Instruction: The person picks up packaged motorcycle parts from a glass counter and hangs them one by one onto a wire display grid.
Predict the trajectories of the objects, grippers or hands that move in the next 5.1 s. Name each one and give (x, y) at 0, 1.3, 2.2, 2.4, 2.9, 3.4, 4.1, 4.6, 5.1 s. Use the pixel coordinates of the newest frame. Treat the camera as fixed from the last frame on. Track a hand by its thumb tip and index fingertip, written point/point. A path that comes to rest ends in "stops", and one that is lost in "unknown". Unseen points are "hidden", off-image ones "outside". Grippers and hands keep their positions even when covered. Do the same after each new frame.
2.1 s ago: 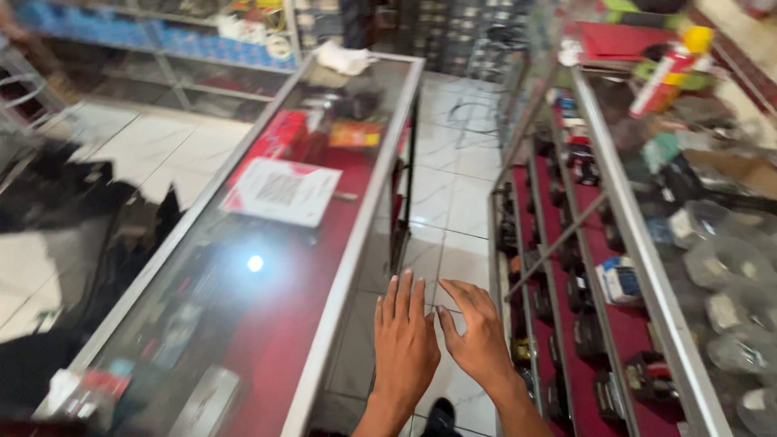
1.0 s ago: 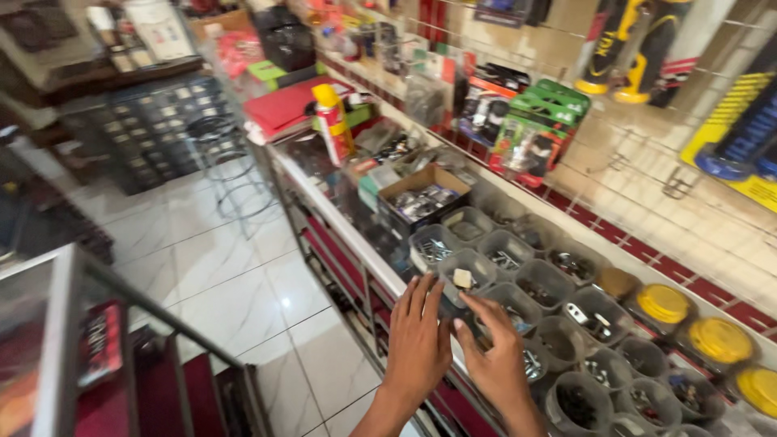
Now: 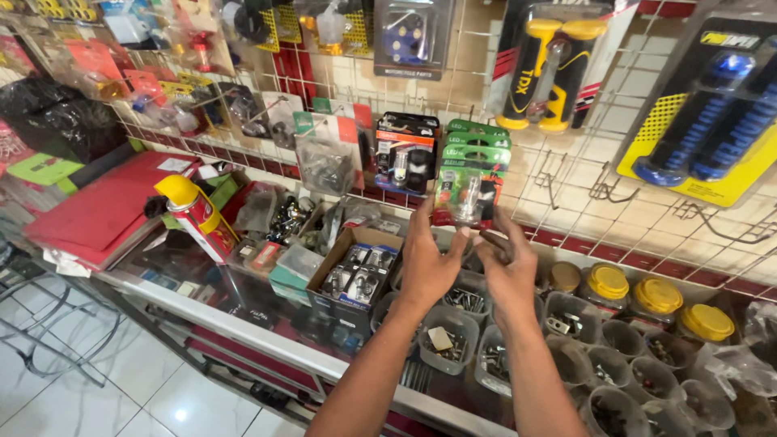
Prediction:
green LED bulb blister pack: (466, 195) (459, 294) outside outside hidden hidden hidden hidden hidden
left hand: (467, 231)/(432, 194) (461, 320)/(444, 318) outside outside unknown
right hand: (476, 240)/(497, 207) (479, 339)/(488, 319) outside outside outside unknown

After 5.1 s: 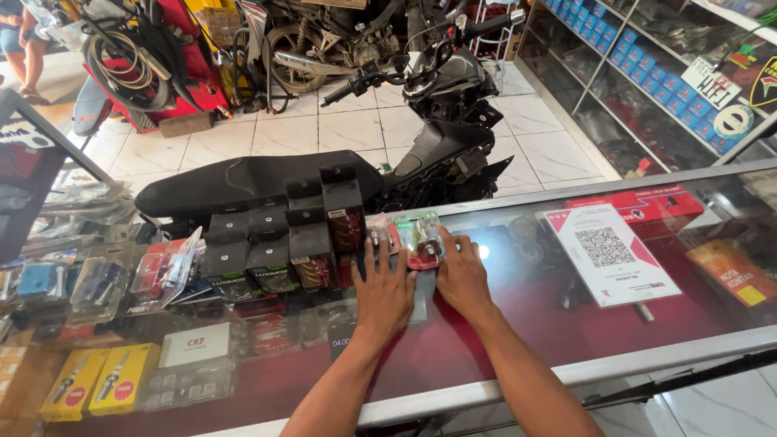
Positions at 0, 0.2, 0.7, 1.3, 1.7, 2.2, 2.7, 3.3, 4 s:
green LED bulb blister pack: (420, 239) (421, 240) (420, 242) (411, 240) (395, 240) (395, 240) hidden hidden hidden
left hand: (413, 274)/(401, 248) (415, 273)/(397, 244) (417, 275)/(396, 249) (421, 296)/(411, 256) (433, 309)/(429, 270) outside outside unknown
right hand: (443, 264)/(442, 228) (446, 267)/(440, 229) (445, 269)/(440, 232) (440, 268)/(435, 232) (445, 299)/(452, 266) outside outside unknown

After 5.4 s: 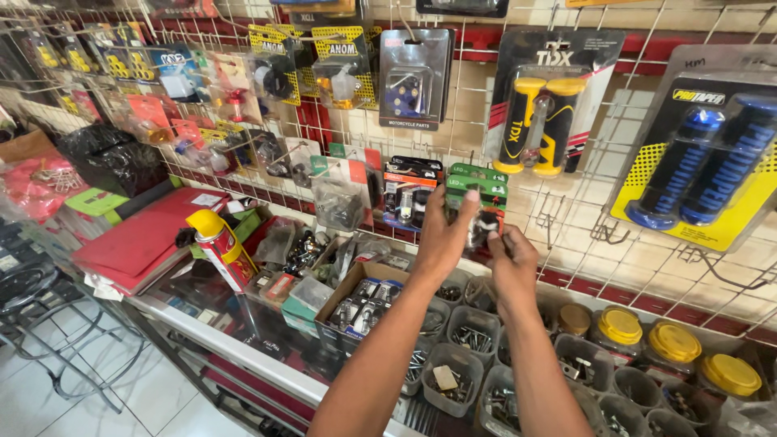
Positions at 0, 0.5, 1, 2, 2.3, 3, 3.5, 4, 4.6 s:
green LED bulb blister pack: (475, 212) (472, 226) (458, 255) outside outside hidden hidden hidden hidden
left hand: (472, 196)/(454, 188) (478, 200)/(465, 197) (463, 284)/(449, 254) outside outside unknown
right hand: (492, 233)/(484, 230) (491, 247)/(482, 236) (477, 274)/(470, 263) outside/(314, 436) outside outside unknown

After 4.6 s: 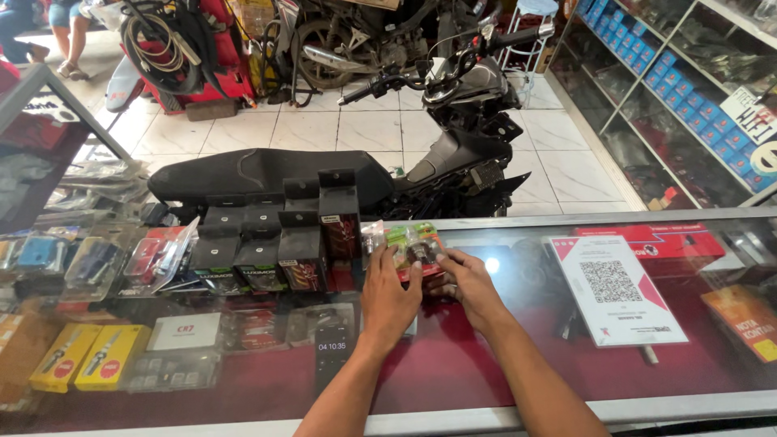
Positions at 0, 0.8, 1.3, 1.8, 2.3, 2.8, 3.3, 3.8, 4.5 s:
green LED bulb blister pack: (414, 250) (422, 252) (450, 250) (450, 250) (450, 250) hidden hidden hidden hidden
left hand: (417, 265)/(394, 246) (423, 274)/(402, 250) (462, 293)/(446, 260) outside/(578, 397) outside outside unknown
right hand: (439, 257)/(428, 256) (453, 256)/(442, 257) (485, 294)/(492, 277) outside outside outside unknown

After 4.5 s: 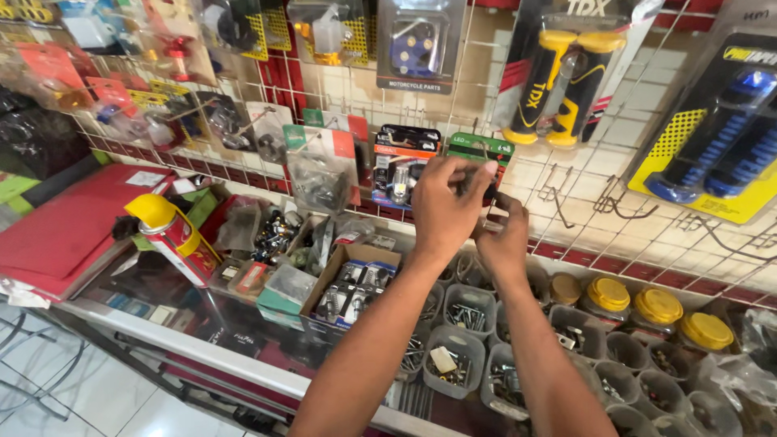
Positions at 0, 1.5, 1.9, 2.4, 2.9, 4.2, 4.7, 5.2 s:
green LED bulb blister pack: (477, 170) (477, 169) (482, 186) (499, 216) (488, 249) outside outside hidden
left hand: (493, 168)/(478, 167) (501, 184)/(476, 158) (505, 183)/(473, 149) (511, 178)/(497, 181) (491, 244)/(480, 220) outside unknown
right hand: (473, 224)/(496, 194) (467, 212)/(483, 198) (490, 207)/(483, 197) (515, 233)/(505, 224) (507, 268)/(497, 251) outside outside unknown

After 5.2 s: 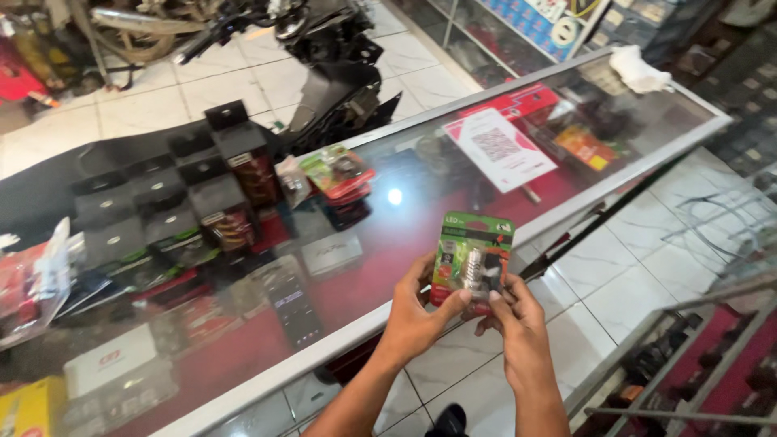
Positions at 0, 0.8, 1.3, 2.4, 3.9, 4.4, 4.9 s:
green LED bulb blister pack: (338, 171) (338, 171) hidden (383, 156) (374, 169) stops
green LED bulb blister pack: (471, 263) (426, 186) (365, 164) (341, 167) (332, 175) (338, 186) (344, 195)
left hand: (469, 294)/(447, 250) (407, 213)/(378, 196) (333, 179)/(325, 170) (357, 187)/(322, 175) (345, 191)/(322, 191) (344, 196)/(318, 191) (358, 206)/(337, 211)
right hand: (492, 293)/(484, 276) (459, 198)/(443, 189) (390, 157)/(372, 153) (372, 177)/(367, 155) (372, 205)/(356, 157) stops

